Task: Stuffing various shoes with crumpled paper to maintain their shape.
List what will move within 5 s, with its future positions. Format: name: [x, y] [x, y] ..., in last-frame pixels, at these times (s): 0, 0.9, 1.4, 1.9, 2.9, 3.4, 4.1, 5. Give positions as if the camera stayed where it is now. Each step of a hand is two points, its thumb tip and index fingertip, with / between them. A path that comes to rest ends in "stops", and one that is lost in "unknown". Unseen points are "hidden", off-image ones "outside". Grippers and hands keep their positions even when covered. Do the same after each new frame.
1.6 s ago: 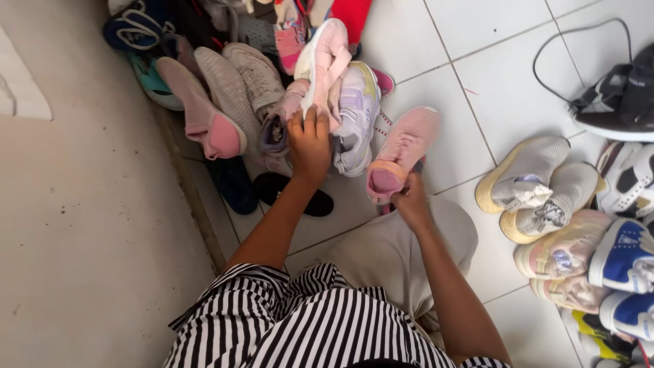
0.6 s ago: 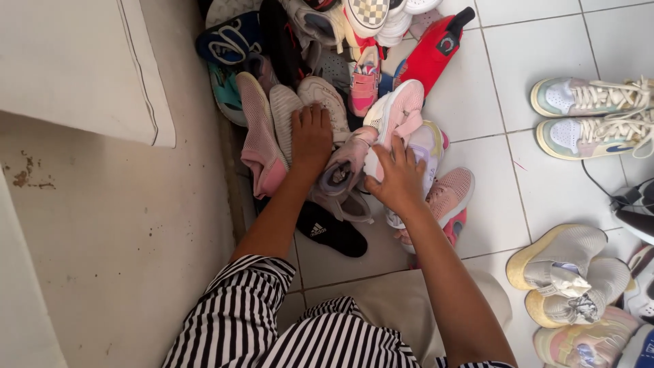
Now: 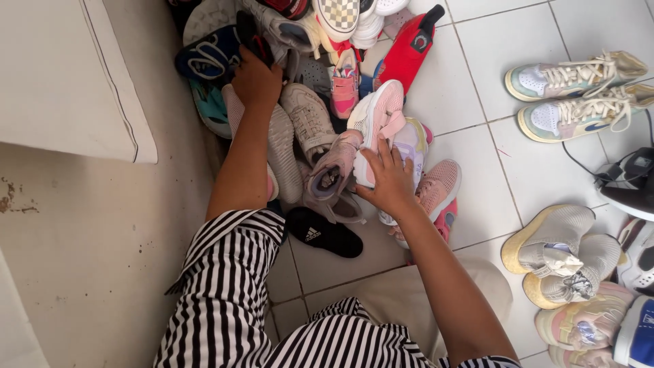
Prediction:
black and red toddler sandal: [255, 41] [319, 92] [329, 147] [412, 214] outside outside outside outside
black and red toddler sandal: [289, 6] [289, 6] [294, 29] [512, 219] [544, 350] outside outside [530, 349]
left hand: [274, 63]/[240, 45] [255, 13]/[255, 17] [299, 63]/[294, 43] [453, 251]/[470, 211] [512, 363]/[528, 347] outside [505, 352]/[516, 332] outside/[524, 359]
right hand: [355, 187]/[362, 150] [349, 95]/[341, 75] [350, 154]/[369, 98] [451, 248]/[467, 245] outside outside outside outside

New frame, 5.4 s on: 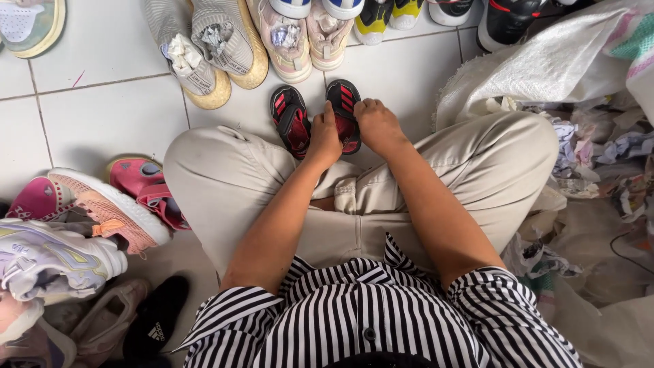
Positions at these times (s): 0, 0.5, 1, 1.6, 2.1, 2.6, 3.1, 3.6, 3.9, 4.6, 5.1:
white crumpled paper ball: hidden hidden hidden hidden hidden hidden [564, 125] outside [571, 101] [338, 112] [318, 114]
lavender crumpled paper wad: hidden hidden hidden hidden hidden hidden hidden hidden hidden [625, 127] [379, 116]
cream crumpled paper wad: hidden hidden hidden hidden hidden hidden hidden hidden hidden [597, 173] [416, 160]
left hand: [336, 141]/[326, 103] [328, 152]/[335, 111] [331, 117]/[329, 118] [332, 119]/[331, 108] [328, 99]/[328, 107] [303, 90]/[307, 68] [370, 97]/[370, 83] [640, 100]/[641, 64] [589, 95]/[587, 76] [345, 94]/[336, 85] [333, 123]/[313, 95]
right hand: [360, 115]/[360, 111] [350, 91]/[353, 90] [343, 122]/[342, 77] [355, 114]/[361, 74] [345, 115]/[348, 81] [348, 116]/[347, 103] [554, 139]/[588, 107] outside [564, 130]/[612, 87] [626, 146]/[629, 144] [401, 121]/[409, 125]

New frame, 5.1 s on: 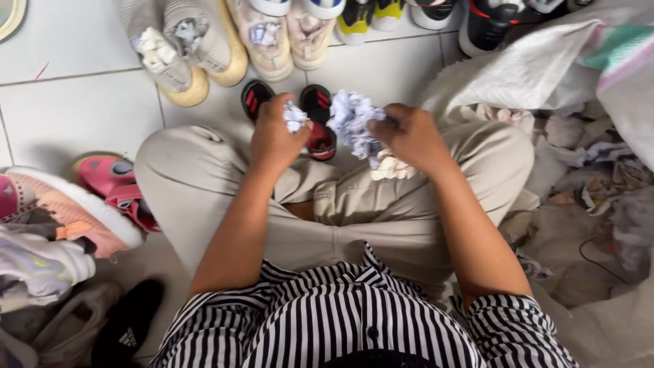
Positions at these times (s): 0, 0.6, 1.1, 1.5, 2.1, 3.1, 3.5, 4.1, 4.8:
black and red toddler sandal: [318, 123] [318, 123] [323, 129] [314, 129] [332, 134] [328, 112] [337, 113] [330, 123] [331, 115]
white crumpled paper ball: [294, 117] [320, 126] [317, 124] [308, 114] hidden [307, 141] [305, 136] [303, 128] hidden
lavender crumpled paper wad: [355, 121] [350, 126] [352, 121] [336, 129] hidden [334, 144] [342, 139] [338, 142] [333, 132]
cream crumpled paper wad: [391, 167] [378, 156] [369, 158] [351, 172] [361, 171] [366, 169] [369, 161] [356, 166] [359, 162]
left hand: [310, 126]/[290, 97] [321, 126]/[312, 117] [314, 133]/[320, 117] [318, 127]/[324, 117] [333, 120]/[313, 134] [311, 126]/[316, 113] [305, 129]/[308, 114] [308, 137]/[319, 120] [312, 138]/[316, 123]
right hand: [376, 126]/[385, 131] [362, 131]/[369, 124] [368, 128]/[368, 108] [329, 141]/[339, 123] [351, 136]/[359, 128] [343, 141]/[337, 127] [348, 130]/[349, 123] [351, 136]/[349, 130] [349, 132]/[343, 120]

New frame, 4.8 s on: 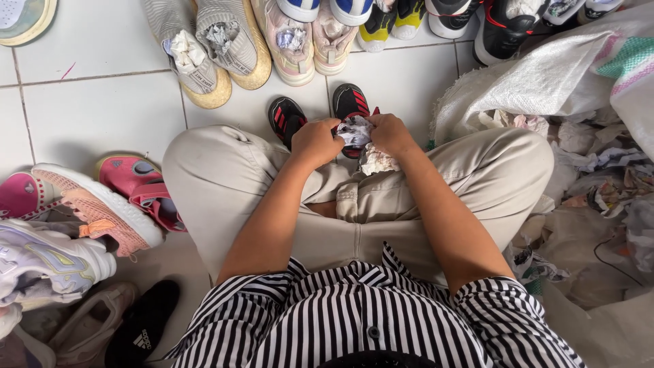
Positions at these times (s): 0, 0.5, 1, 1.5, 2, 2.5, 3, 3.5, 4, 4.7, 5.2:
lavender crumpled paper wad: [354, 131] [358, 132] [354, 124] [350, 113] [353, 119] [346, 113] [353, 119] [350, 123] hidden hidden hidden
cream crumpled paper wad: [377, 160] [376, 165] [366, 158] [363, 160] [372, 161] [369, 159] [380, 154] [371, 156] [367, 158] [348, 135] [352, 133]
left hand: [336, 135]/[339, 121] [337, 137]/[345, 129] [346, 141]/[347, 127] [342, 140]/[343, 124] [342, 131]/[344, 118] [344, 144]/[331, 108] [348, 152]/[350, 124] [344, 140]/[337, 115] [354, 145]/[347, 129] [336, 123]/[337, 114] [340, 115]/[339, 122]
right hand: [368, 131]/[362, 119] [380, 134]/[369, 118] [367, 122]/[368, 118] [363, 122]/[367, 126] [366, 131]/[369, 121] [358, 127]/[362, 116] [360, 128]/[364, 112] [352, 126]/[363, 113] [347, 129]/[367, 119] [355, 89]/[360, 99] [351, 97]/[350, 100]

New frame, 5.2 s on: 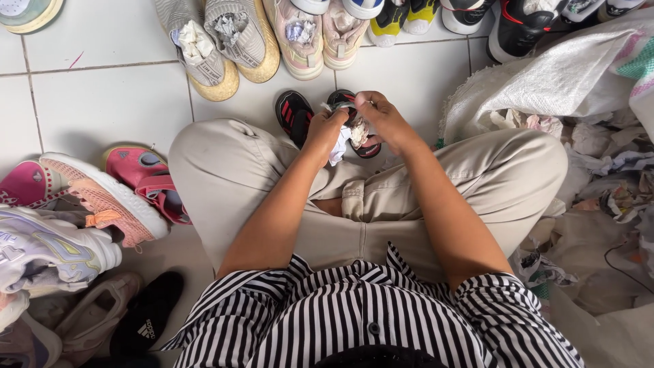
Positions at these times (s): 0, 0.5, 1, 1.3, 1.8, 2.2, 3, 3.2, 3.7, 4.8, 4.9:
white crumpled paper ball: [339, 145] [333, 139] [328, 138] [329, 140] [325, 147] [327, 154] hidden hidden hidden [329, 130] [331, 130]
cream crumpled paper wad: [359, 132] [368, 123] [358, 120] [352, 133] [351, 142] [360, 139] [365, 132] [362, 129] [366, 137] [369, 126] [373, 125]
left hand: [347, 114]/[346, 120] [338, 113]/[341, 103] [331, 113]/[335, 104] [332, 115]/[336, 105] [343, 125]/[333, 115] [346, 133]/[347, 123] [359, 150]/[353, 136] [354, 153]/[353, 127] [353, 151]/[351, 124] [330, 90]/[342, 103] [325, 84]/[345, 102]
right hand: [359, 96]/[358, 99] [368, 138]/[369, 114] [353, 119]/[363, 110] [354, 131]/[358, 128] [347, 130]/[353, 122] [357, 131]/[348, 122] [365, 133]/[355, 118] [367, 126]/[366, 117] [361, 124]/[361, 116] [358, 119]/[349, 109] [350, 116]/[346, 106]

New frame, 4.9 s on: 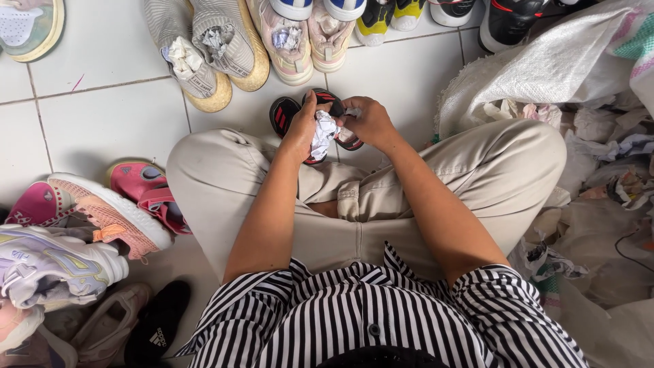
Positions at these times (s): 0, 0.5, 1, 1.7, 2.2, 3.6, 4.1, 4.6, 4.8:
black and red toddler sandal: [337, 118] [338, 115] [338, 119] [337, 120] [358, 104] [367, 90] [364, 85] stops
white crumpled paper ball: [324, 134] [331, 133] [327, 142] [318, 132] [311, 125] [308, 121] [310, 124] [328, 114] [355, 99]
cream crumpled paper wad: [345, 132] [337, 121] [337, 121] [337, 121] [337, 121] [337, 121] [337, 121] [337, 121] hidden
left hand: [313, 89]/[337, 105] [330, 110]/[342, 94] [337, 117]/[341, 108] [330, 113]/[331, 109] [310, 93]/[312, 94] [296, 91]/[310, 92] [293, 95]/[307, 100] [304, 86]/[326, 107] [287, 82]/[311, 94]
right hand: [342, 119]/[338, 109] [348, 103]/[345, 103] [351, 102]/[352, 105] [342, 117]/[352, 108] [370, 112]/[379, 102] [368, 132]/[364, 112] [339, 138]/[342, 97] [323, 124]/[328, 101] [348, 94]/[354, 86]

